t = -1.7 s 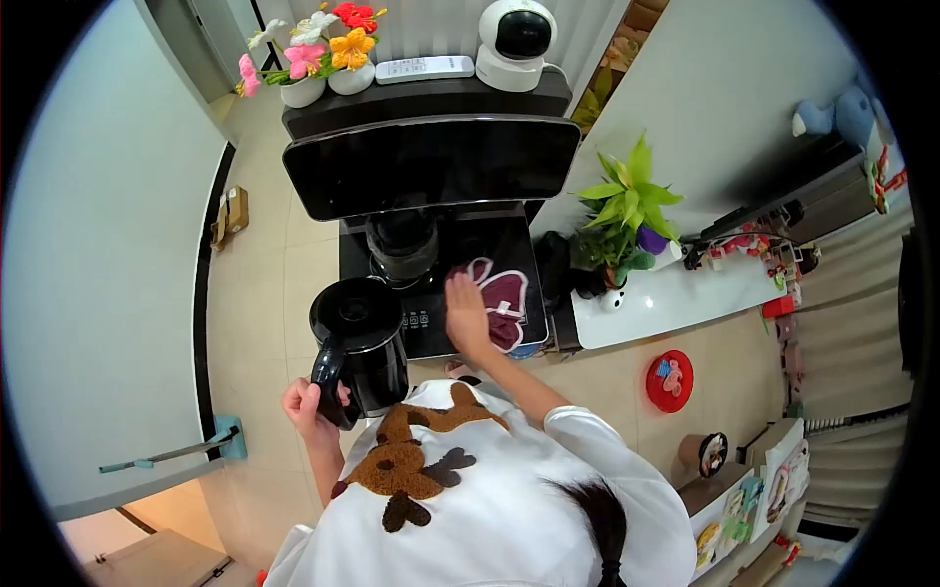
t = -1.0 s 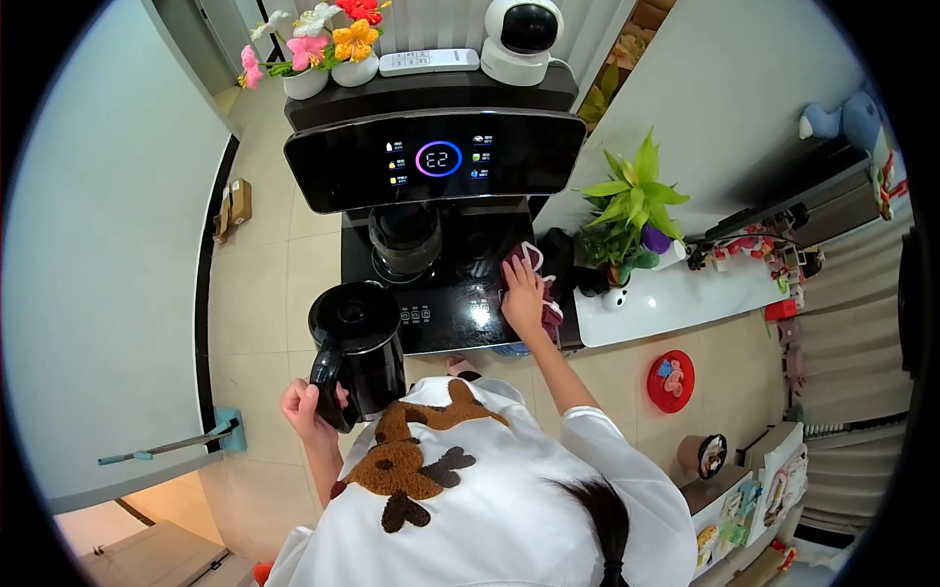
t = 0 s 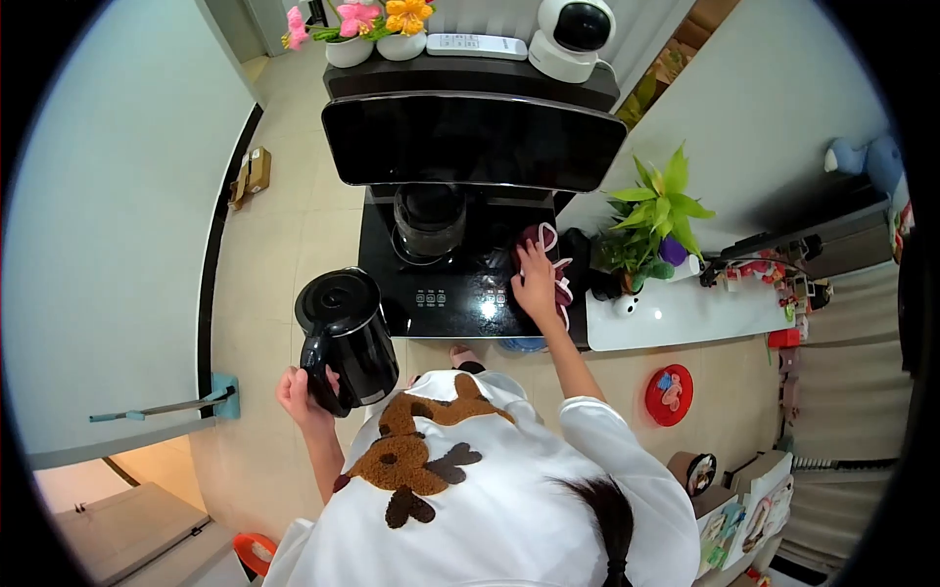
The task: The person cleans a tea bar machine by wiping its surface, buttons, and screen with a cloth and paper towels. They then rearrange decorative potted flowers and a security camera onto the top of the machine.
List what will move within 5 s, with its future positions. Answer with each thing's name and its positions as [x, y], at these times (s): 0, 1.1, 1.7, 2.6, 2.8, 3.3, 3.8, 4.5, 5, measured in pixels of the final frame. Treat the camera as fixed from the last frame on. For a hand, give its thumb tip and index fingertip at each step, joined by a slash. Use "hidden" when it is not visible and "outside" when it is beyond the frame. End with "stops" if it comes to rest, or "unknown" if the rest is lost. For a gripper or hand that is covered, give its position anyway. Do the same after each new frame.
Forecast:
black electric kettle: [348, 338] [361, 280] stops
maroon cloth with white trim: [545, 270] [537, 271] [586, 132] [445, 278] stops
white paper towel roll: [686, 267] [686, 267] [686, 267] [686, 267] [686, 267] [686, 267] [686, 267] [693, 263] [700, 294]
left hand: [301, 368]/[306, 388] [327, 326]/[348, 335] [325, 332]/[337, 347] [424, 394]/[412, 402] [440, 397]/[426, 403] [472, 405]/[466, 407] [557, 405]/[575, 405] [657, 308]/[659, 307] [645, 321]/[645, 320]
right hand: [517, 277]/[521, 246] [531, 293]/[536, 273] [552, 162]/[587, 130] [440, 302]/[456, 277] [471, 317]/[490, 296] [502, 348]/[525, 331] [562, 393]/[574, 380] [678, 272]/[698, 263] [686, 291]/[702, 293]

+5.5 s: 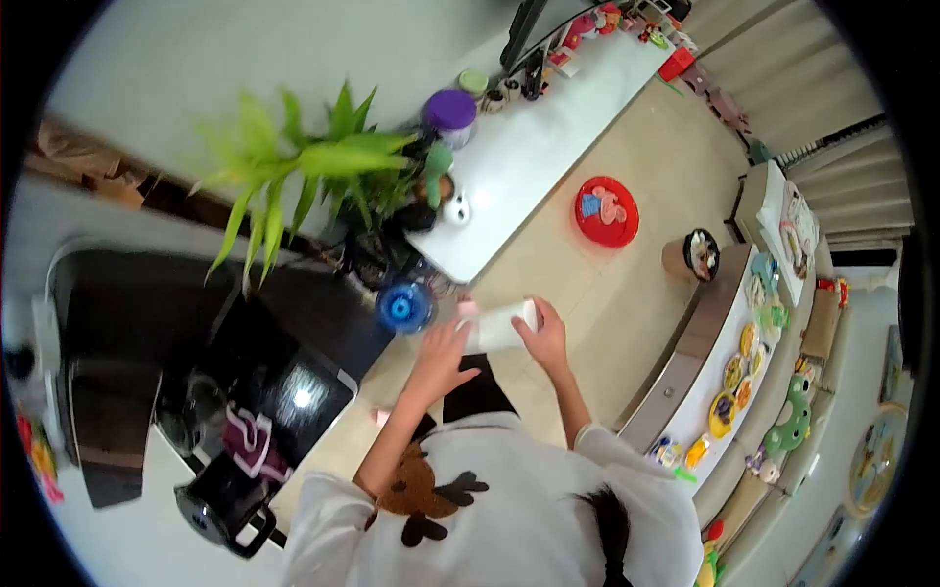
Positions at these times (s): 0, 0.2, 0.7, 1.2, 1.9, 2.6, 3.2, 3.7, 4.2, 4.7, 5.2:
white paper towel roll: [499, 326] [430, 440] [280, 542] [287, 550] [294, 518] [291, 533] [292, 534] [273, 553] outside outside outside
white paper towel sheet: hidden hidden hidden hidden [289, 515] [285, 361] [302, 416] [266, 313] [252, 311] [294, 374] [241, 321]
left hand: [471, 371]/[465, 327] [433, 447]/[412, 408] [289, 538]/[280, 500] [284, 497]/[298, 472] [321, 512]/[290, 488] [313, 525]/[280, 503] [316, 529]/[283, 501] [310, 547]/[266, 513] outside/[256, 573] outside outside/[283, 573]
right hand: [520, 319]/[535, 300] [450, 404]/[461, 378] [297, 528]/[295, 506] [296, 558]/[284, 552] [302, 520]/[298, 508] [288, 381]/[269, 361] [316, 438]/[293, 422] [269, 337]/[254, 311] [264, 337]/[250, 313] [313, 407]/[295, 388] [250, 330]/[227, 316]

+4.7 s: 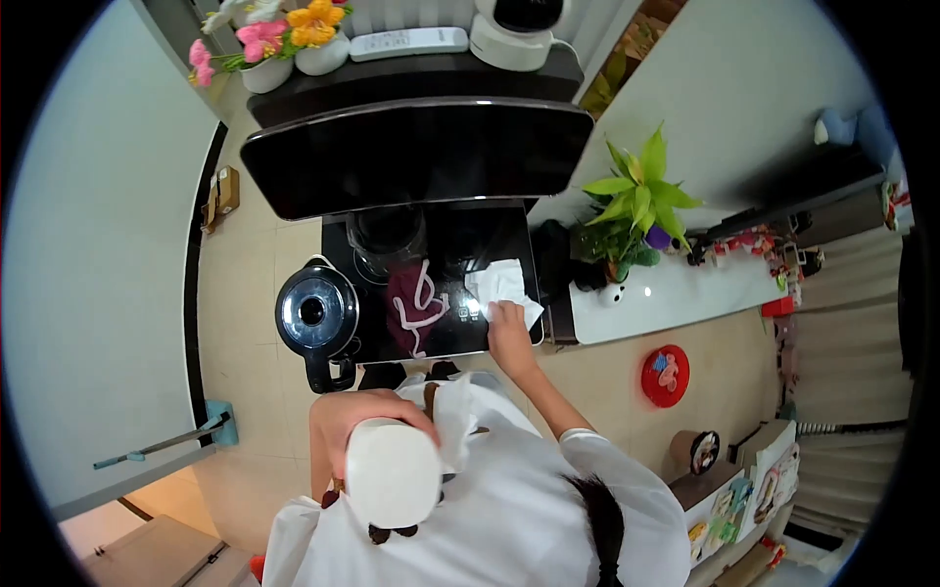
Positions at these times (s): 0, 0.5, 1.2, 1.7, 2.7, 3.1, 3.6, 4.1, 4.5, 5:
white paper towel roll: [392, 468] [410, 461] [430, 470] [426, 475] [399, 471] [418, 470] [409, 476] [416, 465] [424, 465] [423, 460]
white paper towel sheet: [502, 291] [493, 221] [465, 293] [453, 292] [432, 295] [430, 271] [426, 230] [469, 280] [435, 277] [443, 280]
left hand: [352, 493]/[433, 441] [352, 489]/[438, 423] [375, 503]/[455, 433] [377, 508]/[446, 436] [353, 510]/[412, 434] [372, 499]/[438, 432] [374, 514]/[422, 435] [368, 499]/[434, 427] stops
right hand: [489, 324]/[490, 300] [490, 234]/[489, 208] [468, 306]/[453, 283] [457, 298]/[439, 273] [465, 298]/[454, 275] [436, 279]/[427, 255] [443, 215]/[441, 210] [479, 279]/[478, 278] [440, 268]/[442, 266] [455, 272]/[456, 271]

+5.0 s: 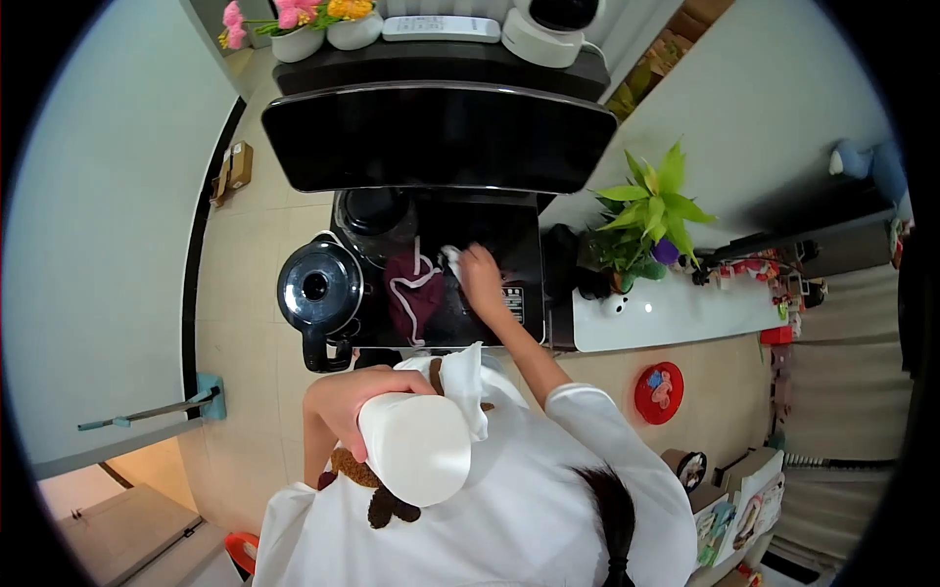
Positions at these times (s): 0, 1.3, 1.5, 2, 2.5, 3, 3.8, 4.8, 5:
maroon cloth with white trim: [413, 291] [411, 291] [423, 290] [426, 288] [424, 285] [423, 289] [417, 281] [433, 297] [483, 282]
white paper towel roll: [414, 446] [414, 447] [408, 447] [412, 448] [421, 456] [409, 458] [299, 395] [264, 259] [264, 259]
white paper towel sheet: [454, 263] [504, 292] [504, 292] [504, 292] [504, 292] [504, 292] [504, 292] [504, 292] [476, 286]
left hand: [357, 480]/[432, 409] [364, 484]/[433, 408] [358, 485]/[426, 409] [355, 484]/[434, 406] [368, 490]/[438, 421] [359, 496]/[430, 425] [226, 420]/[267, 332] [236, 325]/[199, 295] [355, 367]/[372, 353]
right hand: [462, 264]/[464, 263] [434, 291]/[442, 282] [459, 277]/[463, 277] [457, 286]/[456, 267] [453, 278]/[454, 253] [457, 295]/[451, 273] [409, 315]/[407, 278] [425, 290]/[428, 267] [503, 259]/[503, 237]

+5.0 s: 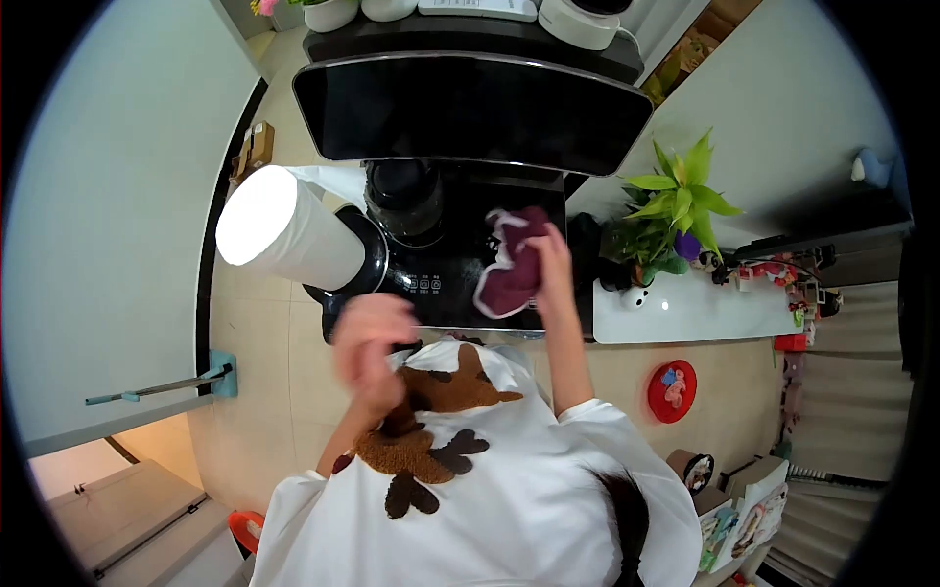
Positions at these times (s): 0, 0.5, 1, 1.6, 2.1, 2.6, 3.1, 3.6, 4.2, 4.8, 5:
maroon cloth with white trim: [511, 263] [585, 287] [514, 265] [522, 263] [527, 261] [530, 256] [528, 257] [525, 260] [514, 255] [531, 259] [534, 262]
white paper towel sheet: [509, 261] [477, 261] [449, 290] [449, 289] [448, 289] [439, 290] stops
left hand: [381, 338]/[399, 324] [507, 284]/[517, 271] [446, 298]/[456, 279] [447, 295]/[454, 283] [446, 293]/[453, 283] [474, 307]/[484, 288] [486, 308]/[501, 284] [483, 311]/[498, 286] [480, 309]/[495, 289] [485, 308]/[502, 280] [487, 306]/[502, 279]
right hand: [531, 240]/[531, 219] [612, 258]/[599, 247] [481, 270]/[474, 245] [504, 270]/[489, 253] [510, 264]/[493, 254] [517, 262]/[500, 248] [517, 262]/[501, 244] [507, 260]/[491, 243] [504, 261]/[480, 249] [524, 265]/[499, 260] [530, 272]/[506, 266]

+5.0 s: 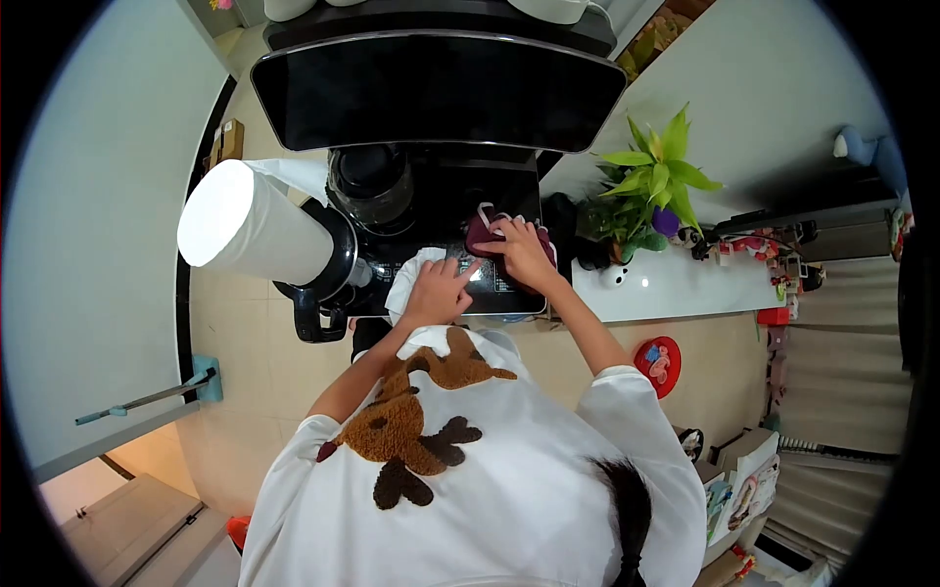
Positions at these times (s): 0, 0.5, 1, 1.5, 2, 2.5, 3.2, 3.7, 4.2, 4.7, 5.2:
maroon cloth with white trim: [510, 244] [507, 243] [498, 240] [490, 236] [481, 233] [521, 244] [501, 190] [544, 189] [525, 203] [542, 198] [533, 208]
right hand: [506, 254]/[480, 249] [492, 252]/[471, 238] [483, 250]/[462, 238] [477, 249]/[456, 234] [462, 242]/[443, 226] [507, 247]/[491, 228] [492, 194]/[464, 177] [527, 187]/[517, 172] [506, 190]/[499, 177] [531, 179]/[534, 165] [539, 180]/[534, 161]

